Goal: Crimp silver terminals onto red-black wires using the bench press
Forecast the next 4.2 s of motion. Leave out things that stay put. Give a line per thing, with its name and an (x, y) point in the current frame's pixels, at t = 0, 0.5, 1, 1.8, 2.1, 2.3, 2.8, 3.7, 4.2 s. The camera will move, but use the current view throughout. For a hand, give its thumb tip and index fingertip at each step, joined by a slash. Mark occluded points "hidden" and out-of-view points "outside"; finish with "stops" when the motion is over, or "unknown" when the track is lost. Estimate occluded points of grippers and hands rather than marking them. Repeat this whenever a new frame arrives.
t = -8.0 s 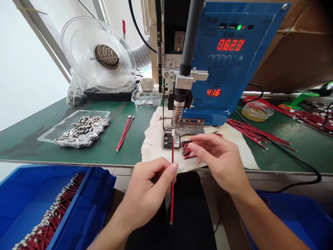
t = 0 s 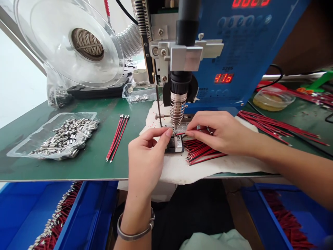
right hand: (189, 133)/(188, 135) (187, 134)/(189, 137) (187, 133)/(189, 136) (189, 134)/(191, 138) (191, 137)/(195, 142) (192, 133)/(195, 139) (194, 129)/(198, 135) (188, 135)/(189, 138) (186, 132)/(186, 136)

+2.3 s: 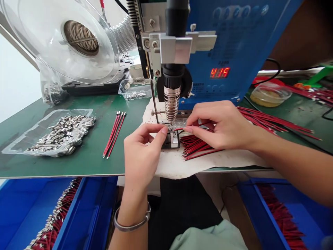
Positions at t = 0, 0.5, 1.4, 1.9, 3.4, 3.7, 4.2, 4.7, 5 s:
right hand: (187, 129)/(190, 134) (189, 125)/(192, 131) (183, 131)/(184, 134) (181, 128)/(181, 132) stops

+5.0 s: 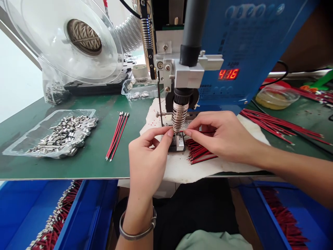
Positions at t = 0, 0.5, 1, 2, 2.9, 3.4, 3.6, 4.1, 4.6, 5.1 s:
red-black wire: (202, 131) (203, 131) (203, 131) (203, 133) (204, 133) (203, 133) (206, 133) (209, 152) stops
small silver terminal: (174, 132) (174, 131) (174, 130) (172, 131) (173, 133) (172, 133) (173, 134) (177, 156) (177, 159) (178, 167)
left hand: (174, 131)/(173, 131) (175, 131)/(173, 131) (174, 132)/(171, 132) (168, 127)/(167, 134) (166, 126)/(166, 144) (161, 123)/(165, 144) (157, 136)/(179, 161) (214, 166)/(217, 182) (208, 157)/(210, 179) (206, 160)/(211, 181)
right hand: (187, 132)/(187, 137) (187, 132)/(188, 137) (191, 132)/(187, 137) (193, 132)/(185, 137) (192, 133)/(186, 138) (193, 133)/(188, 139) (197, 134)/(193, 141) (201, 152)/(199, 160) (202, 156)/(200, 162) (207, 156)/(202, 171)

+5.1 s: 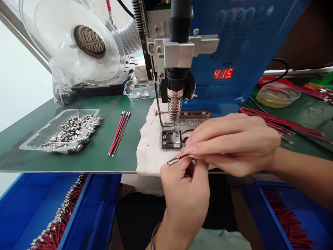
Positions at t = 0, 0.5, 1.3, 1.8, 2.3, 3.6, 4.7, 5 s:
red-black wire: (201, 149) (137, 138) (131, 135) stops
small silver terminal: (172, 161) (119, 99) (140, 114) stops
small silver terminal: hidden hidden hidden hidden (99, 113) (171, 129) stops
left hand: (200, 156)/(203, 175) (137, 127)/(141, 145) (117, 119)/(108, 126) unknown
right hand: (198, 150)/(192, 163) (202, 128)/(201, 130) (208, 152)/(210, 157) unknown

